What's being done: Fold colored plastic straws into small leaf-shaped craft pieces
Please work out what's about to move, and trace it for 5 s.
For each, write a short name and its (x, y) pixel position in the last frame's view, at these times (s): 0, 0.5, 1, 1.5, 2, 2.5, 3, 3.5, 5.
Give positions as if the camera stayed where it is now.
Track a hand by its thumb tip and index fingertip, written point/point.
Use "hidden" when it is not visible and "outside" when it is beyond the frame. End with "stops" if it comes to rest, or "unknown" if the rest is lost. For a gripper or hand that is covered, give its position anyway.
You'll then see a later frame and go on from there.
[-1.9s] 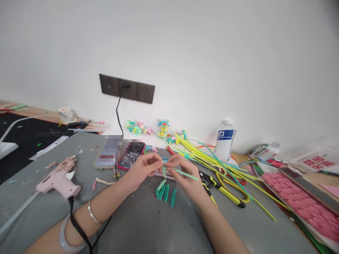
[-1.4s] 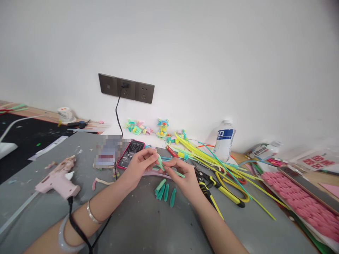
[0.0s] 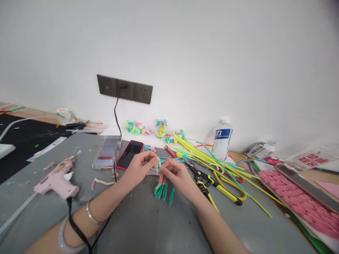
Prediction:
light green straw piece: (159, 166) (160, 169) (161, 164) (163, 168) (168, 162) (166, 170) (163, 172) (163, 172) (159, 164)
left hand: (160, 157)/(158, 164) (161, 157)/(157, 163) (161, 160)/(159, 158) (163, 169)/(164, 168) (163, 165)/(161, 167) (168, 177)/(164, 181) (168, 177)/(164, 178) (167, 174)/(161, 177) (161, 155)/(153, 161)
right hand: (159, 167)/(162, 173) (157, 170)/(161, 175) (164, 164)/(165, 171) (163, 167)/(164, 175) (165, 164)/(166, 165) (164, 172)/(165, 176) (163, 170)/(165, 174) (163, 166)/(164, 172) (161, 168)/(158, 169)

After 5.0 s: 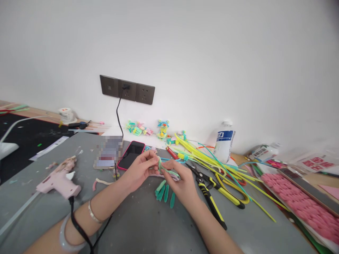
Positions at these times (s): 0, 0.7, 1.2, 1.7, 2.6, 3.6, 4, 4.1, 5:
light green straw piece: (160, 165) (162, 164) (163, 161) (164, 166) (166, 167) (168, 170) (170, 163) (170, 162) (166, 170)
left hand: (163, 157)/(155, 162) (165, 166)/(165, 164) (166, 166)/(162, 165) (169, 173)/(164, 173) (169, 175)/(160, 180) (169, 177)/(165, 179) (165, 169)/(163, 172) (164, 168)/(163, 173) (168, 175)/(162, 177)
right hand: (162, 169)/(160, 171) (165, 168)/(168, 170) (163, 169)/(166, 169) (165, 169)/(166, 165) (171, 160)/(173, 164) (168, 166)/(169, 171) (170, 161)/(170, 165) (170, 160)/(171, 165) (167, 165)/(166, 170)

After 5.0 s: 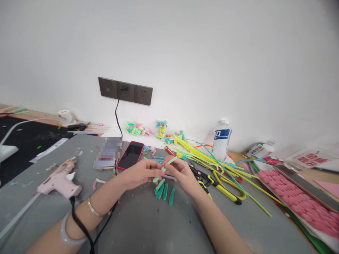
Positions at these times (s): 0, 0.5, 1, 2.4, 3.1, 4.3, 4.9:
light green straw piece: (164, 169) (162, 170) (161, 169) (164, 162) (163, 163) (163, 171) (170, 163)
left hand: (167, 173)/(161, 176) (167, 171)/(157, 174) (164, 164)/(155, 170) (162, 162)/(159, 161) (160, 158)/(158, 161) (164, 166)/(164, 166) (163, 180)/(162, 177)
right hand: (165, 164)/(164, 169) (165, 165)/(166, 168) (166, 163)/(168, 166) (169, 161)/(170, 165) (165, 164)/(168, 165) (163, 174)/(165, 177) (169, 161)/(171, 165)

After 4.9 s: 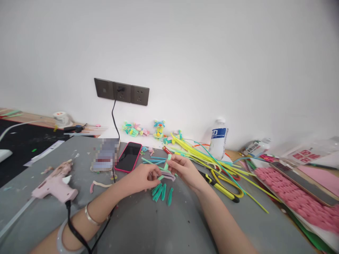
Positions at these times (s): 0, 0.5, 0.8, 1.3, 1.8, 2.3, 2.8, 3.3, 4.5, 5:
light green straw piece: (167, 163) (164, 166) (162, 166) (162, 166) (162, 166) (161, 166) (162, 170) (161, 179) (160, 185) (160, 185)
light green folded straw leaf: (159, 179) (161, 165) (161, 168) (161, 168) (161, 168) (160, 169) (161, 171) (159, 180) (160, 187) (160, 187)
light green straw piece: hidden hidden hidden hidden hidden hidden (170, 172) (167, 172) (168, 154) (168, 158)
left hand: (161, 181)/(160, 177) (164, 168)/(161, 167) (164, 169)/(160, 168) (164, 169)/(161, 170) (164, 169)/(161, 171) (165, 170)/(161, 169) (163, 174)/(157, 174) (161, 181)/(158, 180) (159, 164)/(157, 168) (162, 163)/(159, 163)
right hand: (167, 161)/(169, 165) (163, 166)/(166, 169) (163, 167)/(165, 170) (163, 166)/(166, 169) (162, 167)/(166, 169) (162, 167)/(165, 169) (167, 158)/(167, 164) (168, 170)/(163, 168) (182, 152)/(183, 153) (186, 156)/(188, 157)

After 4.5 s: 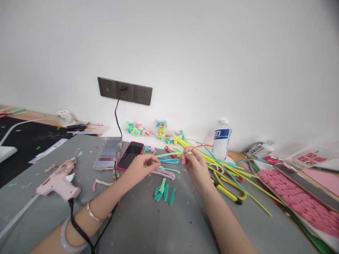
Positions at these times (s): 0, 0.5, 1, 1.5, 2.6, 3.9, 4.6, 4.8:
light green straw piece: (163, 184) (163, 184) (163, 184) (163, 184) (163, 184) (162, 173) (155, 185) (155, 185)
light green straw piece: (170, 155) (171, 158) (170, 159) (172, 156) (179, 165) (179, 154) (174, 164) (171, 163)
left hand: (161, 164)/(159, 168) (164, 163)/(161, 163) (162, 161)/(161, 160) (160, 156)/(158, 160) (163, 161)/(162, 165) (161, 170)/(159, 172) (165, 165)/(160, 172) (166, 168)/(159, 176)
right hand: (185, 152)/(185, 153) (189, 156)/(190, 157) (188, 156)/(188, 159) (186, 151)/(184, 147) (170, 168)/(171, 167) (176, 156)/(176, 160) (166, 168)/(165, 170) (167, 167)/(166, 169)

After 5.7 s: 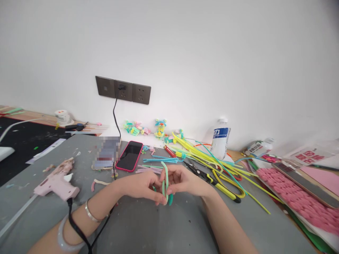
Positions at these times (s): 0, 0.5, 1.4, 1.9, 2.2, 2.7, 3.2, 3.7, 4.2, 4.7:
light green straw piece: (166, 180) (171, 163) (172, 161) (160, 163) (163, 165) (164, 164) (166, 169) (165, 169) (164, 175) (161, 186)
left hand: (168, 203)/(162, 206) (166, 172)/(163, 175) (162, 163)/(167, 165) (164, 164)/(163, 167) (163, 159)/(160, 164) (163, 160)/(160, 165) (169, 172)/(164, 176) (167, 168)/(162, 173) (169, 184)/(161, 181) (169, 202)/(163, 195)
right hand: (167, 195)/(163, 182) (168, 164)/(170, 164) (169, 162)/(171, 162) (162, 166)/(167, 170) (161, 168)/(165, 165) (165, 165)/(167, 167) (167, 174)/(169, 174) (165, 172)/(170, 175) (167, 178)/(167, 178) (161, 190)/(164, 186)

